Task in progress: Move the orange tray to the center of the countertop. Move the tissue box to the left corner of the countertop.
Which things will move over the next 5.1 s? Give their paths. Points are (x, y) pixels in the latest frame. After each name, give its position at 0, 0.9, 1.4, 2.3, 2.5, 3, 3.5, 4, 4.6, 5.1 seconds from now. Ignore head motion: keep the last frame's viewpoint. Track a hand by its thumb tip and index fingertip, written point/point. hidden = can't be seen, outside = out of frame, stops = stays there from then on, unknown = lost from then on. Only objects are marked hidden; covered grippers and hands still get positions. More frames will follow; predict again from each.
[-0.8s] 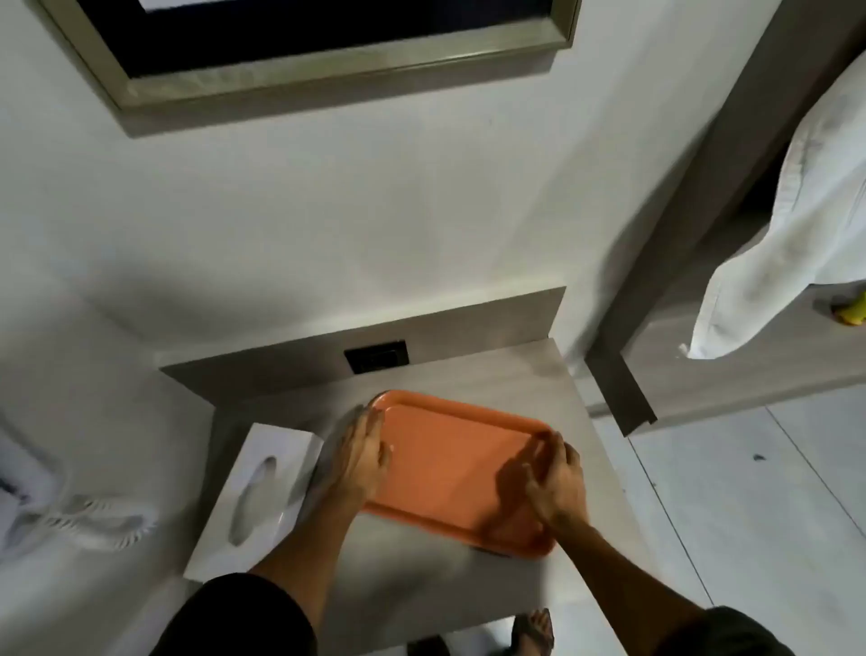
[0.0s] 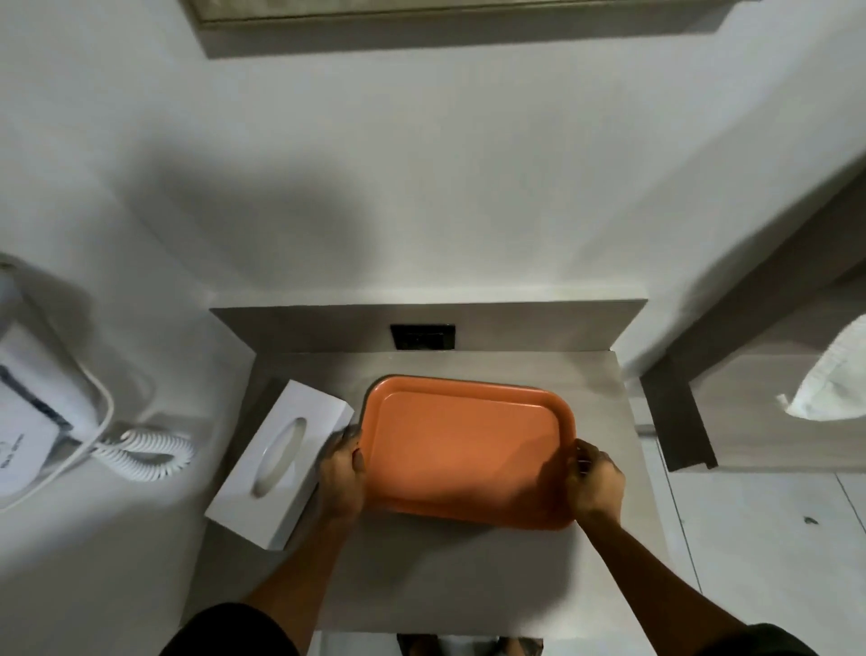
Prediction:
orange tray: (467, 450) (467, 440) (468, 440) (465, 414) stops
white tissue box: (280, 461) (280, 461) (280, 461) (280, 461) (280, 461) (280, 461) (280, 456) (285, 453) (272, 402) (270, 402)
left hand: (358, 451)/(359, 443) (406, 491)/(385, 455) (443, 555)/(426, 501) (433, 523)/(423, 469) (431, 513)/(422, 465) (431, 514)/(422, 460) (332, 489)/(301, 446) (310, 487)/(250, 441) (301, 420)/(242, 394) (302, 416)/(242, 395)
right hand: (575, 461)/(576, 449) (536, 467)/(548, 432) (502, 559)/(496, 508) (493, 526)/(496, 477) (491, 513)/(493, 466) (482, 516)/(483, 461) (388, 526)/(385, 473) (340, 557)/(337, 499) (336, 550)/(333, 499) (336, 550)/(332, 499)

